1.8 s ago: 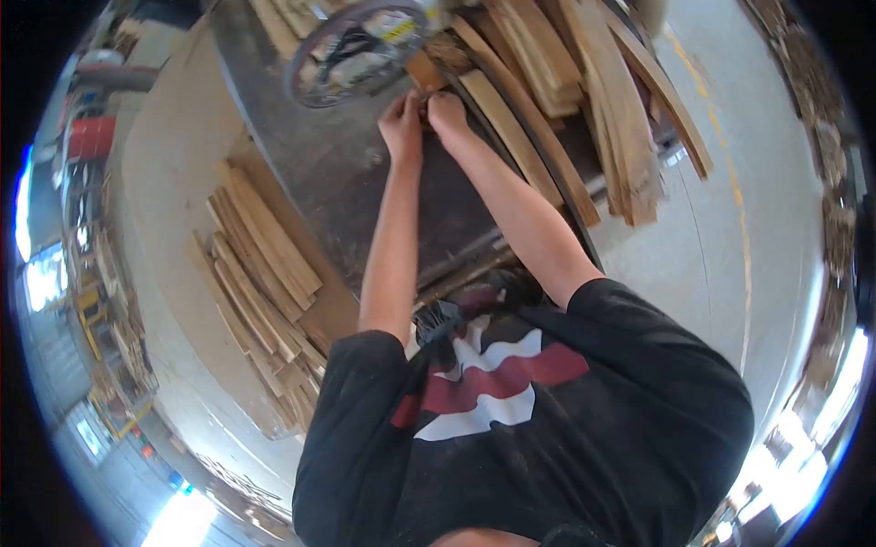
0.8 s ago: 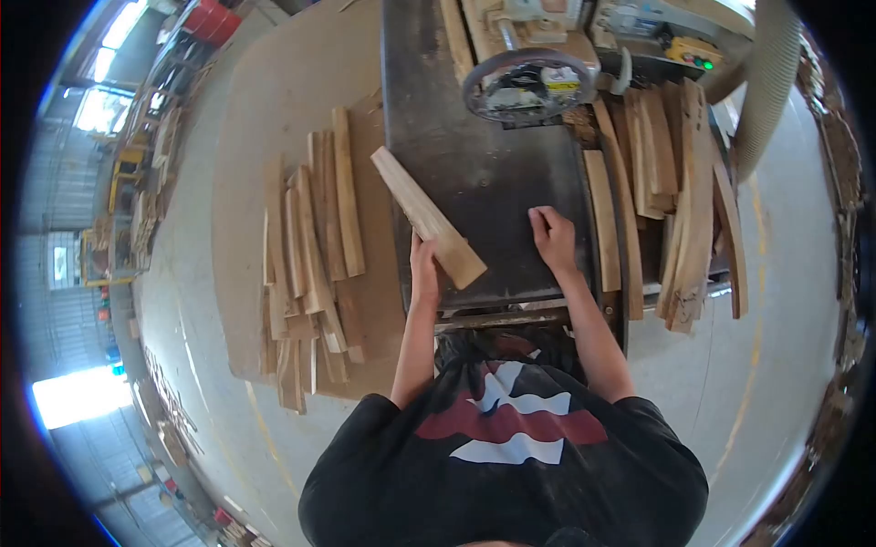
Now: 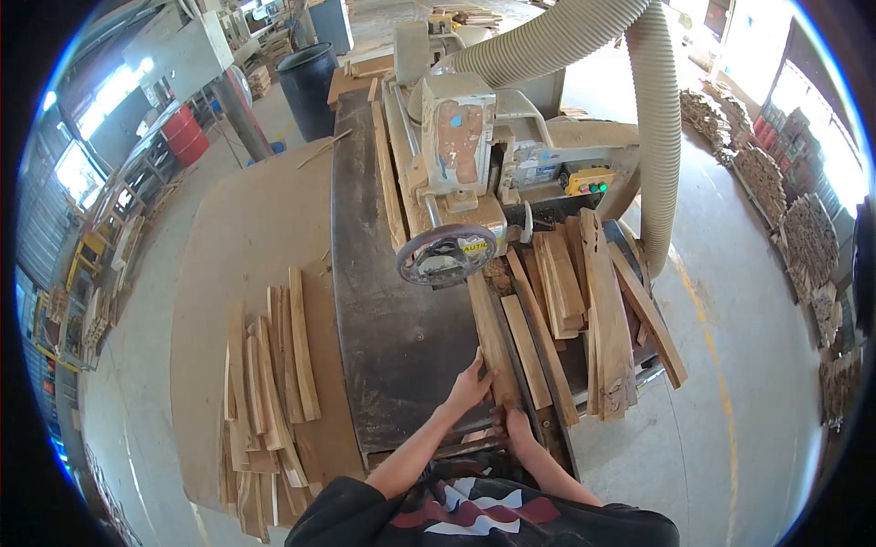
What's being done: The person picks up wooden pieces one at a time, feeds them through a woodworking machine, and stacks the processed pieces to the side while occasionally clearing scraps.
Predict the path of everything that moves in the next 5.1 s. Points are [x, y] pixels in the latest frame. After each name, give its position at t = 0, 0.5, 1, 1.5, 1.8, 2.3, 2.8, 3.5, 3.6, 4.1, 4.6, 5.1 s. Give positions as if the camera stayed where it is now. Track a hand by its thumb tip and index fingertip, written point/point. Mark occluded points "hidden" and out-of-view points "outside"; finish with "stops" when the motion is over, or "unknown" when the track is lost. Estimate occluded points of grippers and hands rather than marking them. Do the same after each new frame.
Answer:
long tapered wooden board: [491, 339] [491, 336] [491, 337] [491, 335] [482, 305] [475, 285] hidden hidden hidden hidden hidden hidden
wide pale wooden board: hidden hidden hidden hidden hidden hidden [255, 423] [338, 391] [375, 390] [480, 362] [477, 319] [469, 309]
left hand: [496, 374]/[478, 348] [497, 381]/[477, 348] [498, 380]/[476, 348] [496, 375]/[477, 346] [482, 332]/[471, 316] [432, 368]/[431, 359] [282, 430]/[269, 421] [345, 450]/[334, 427] [374, 449]/[371, 424] [478, 410]/[455, 379] [481, 338]/[455, 316] [389, 388]/[381, 380]
right hand: [507, 397]/[493, 415] [502, 392]/[490, 409] [502, 392]/[489, 411] [500, 384]/[488, 403] [488, 336]/[479, 361] [465, 294]/[459, 310] [468, 364]/[467, 372] [433, 399]/[431, 410] [431, 413]/[430, 434] [496, 425]/[487, 448] [493, 362]/[484, 377] [489, 336]/[477, 353]

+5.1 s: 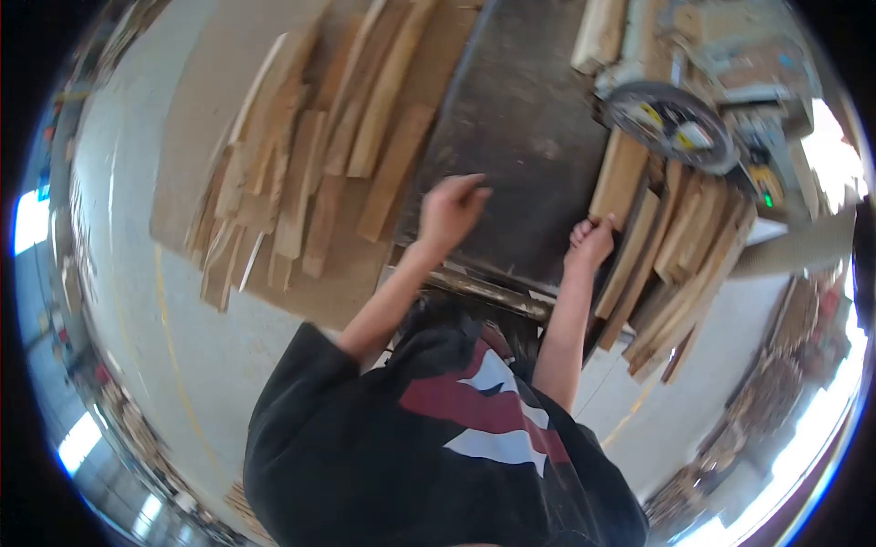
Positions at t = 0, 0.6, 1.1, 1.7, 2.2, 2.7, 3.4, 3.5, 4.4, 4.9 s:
wide pale wooden board: [620, 175] [625, 167] [638, 147] hidden hidden hidden hidden hidden hidden hidden
short brown wooden slat: [394, 172] [394, 172] [400, 167] [543, 204] [617, 197] [633, 155] hidden hidden hidden hidden
long pale wooden slat: [387, 85] [387, 85] [387, 85] [387, 85] [387, 85] [387, 85] [460, 127] [502, 166] [616, 183] [618, 175]
left hand: [488, 194]/[483, 178] [495, 192]/[491, 184] [399, 225]/[381, 198] [529, 259]/[524, 227] [606, 234]/[604, 208] [572, 181]/[574, 171] [466, 219]/[458, 174] [501, 248]/[492, 197] [606, 193]/[602, 171] [566, 220]/[566, 195]
right hand: [614, 215]/[591, 219] [621, 188]/[599, 192] [614, 154]/[598, 151] [532, 274]/[522, 286] [598, 250]/[573, 259] [637, 157]/[615, 158] [565, 230]/[563, 226] [552, 250]/[562, 239] [597, 223]/[613, 211] [599, 214]/[604, 202]

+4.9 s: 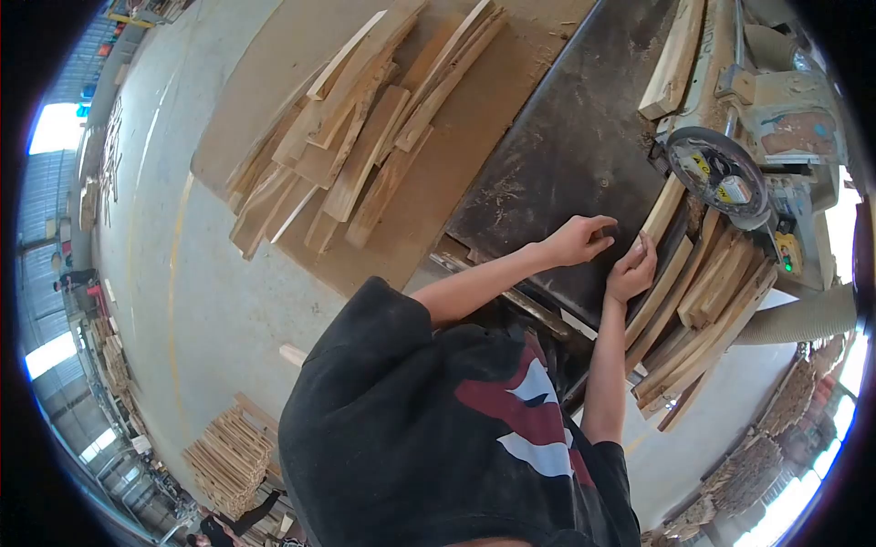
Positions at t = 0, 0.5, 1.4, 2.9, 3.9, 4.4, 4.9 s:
long pale wooden slat: [662, 215] [669, 196] hidden hidden hidden hidden hidden
long brown wooden slat: [448, 82] [448, 82] [585, 223] [678, 197] hidden hidden hidden
short reddish wooden slat: [385, 191] [385, 191] [385, 191] [385, 191] [623, 225] [662, 243] [668, 219]
left hand: [613, 243]/[616, 221] [628, 194]/[630, 175] [574, 299]/[584, 234] [466, 200]/[467, 185] [593, 262]/[600, 229] [614, 289]/[647, 264] [646, 251]/[672, 220]
right hand: [642, 244]/[648, 235] [664, 205]/[665, 198] [573, 317]/[567, 331] [677, 197]/[657, 199] [618, 299]/[634, 293] [618, 295]/[635, 292] [616, 289]/[630, 287]

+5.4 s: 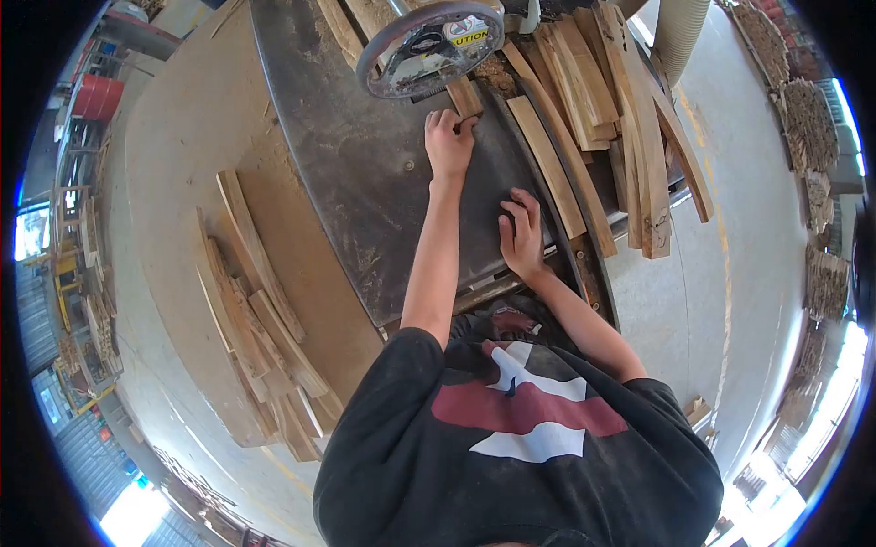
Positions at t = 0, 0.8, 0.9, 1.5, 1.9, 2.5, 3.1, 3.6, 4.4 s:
short pale wooden block: [287, 345] [287, 345] [287, 345] [289, 330] [420, 215] [463, 136] [482, 152] [481, 138] [471, 159]
left hand: [474, 120]/[460, 119] [322, 278]/[311, 280] [299, 338]/[286, 342] [326, 354]/[304, 348] [440, 277]/[403, 250] [494, 187]/[458, 157] [501, 198]/[467, 167] [518, 191]/[471, 165] [478, 201]/[458, 178]
right hand: [503, 217]/[505, 204] [494, 216]/[494, 212] [491, 217]/[492, 211] [490, 217]/[492, 211] [504, 214]/[506, 202] [509, 214]/[513, 202] [508, 217]/[505, 240] [509, 211]/[511, 230] [495, 226]/[498, 261]

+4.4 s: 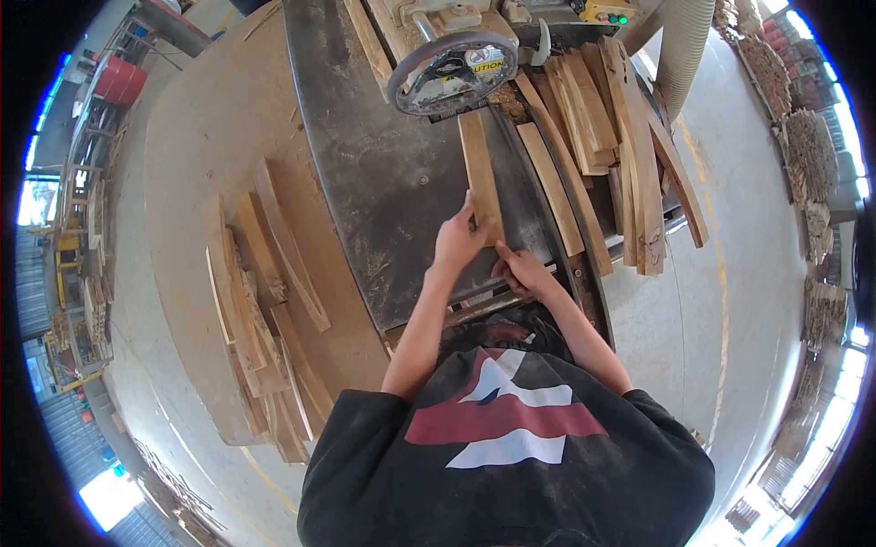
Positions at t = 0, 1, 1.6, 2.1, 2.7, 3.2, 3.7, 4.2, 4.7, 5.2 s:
short pale wooden block: [480, 178] [470, 107] hidden hidden hidden hidden hidden hidden hidden hidden
long tapered wooden strip: [290, 248] [290, 248] [391, 221] [500, 218] [488, 168] [491, 151] [481, 113] [482, 128] hidden hidden
narrow tan wooden slat: [301, 364] [301, 364] [301, 364] [301, 364] [301, 364] [301, 364] [301, 364] [301, 364] [353, 308] [452, 229]
left hand: [485, 216]/[468, 195] [396, 250]/[384, 242] [434, 295]/[412, 285] [476, 243]/[473, 235] [504, 218]/[477, 197] [495, 158]/[473, 138] [456, 185]/[456, 179] [317, 364]/[304, 367] [341, 334]/[370, 328] [472, 257]/[454, 243]
right hand: [500, 241]/[500, 275] [469, 105]/[465, 122] [461, 227]/[465, 203] [535, 241]/[517, 229] [510, 264]/[511, 241] [509, 220]/[490, 203] [477, 137]/[464, 128] [469, 172]/[472, 148] [450, 161]/[463, 130] [494, 286]/[499, 282]

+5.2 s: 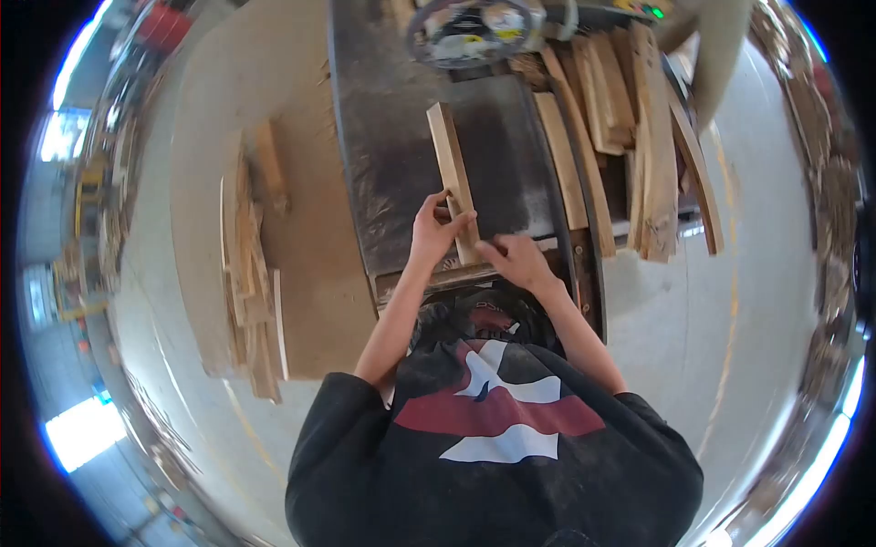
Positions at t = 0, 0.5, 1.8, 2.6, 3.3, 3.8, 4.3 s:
narrow tan wooden slat: [454, 182] [512, 141] hidden hidden hidden hidden hidden
short broken-ended wooden piece: [271, 165] [271, 165] [292, 184] [500, 120] [502, 85] [505, 86] [507, 78]
left hand: [469, 211]/[455, 197] [521, 158]/[498, 141] [288, 205]/[299, 191] [515, 174]/[488, 139] [494, 95]/[487, 107] [516, 111]/[498, 87] [504, 88]/[498, 94]
right hand: [486, 244]/[494, 243] [517, 214]/[507, 238] [482, 103]/[480, 115] [517, 174]/[518, 162] [511, 166]/[512, 160] [516, 159]/[516, 163] [519, 161]/[526, 150]

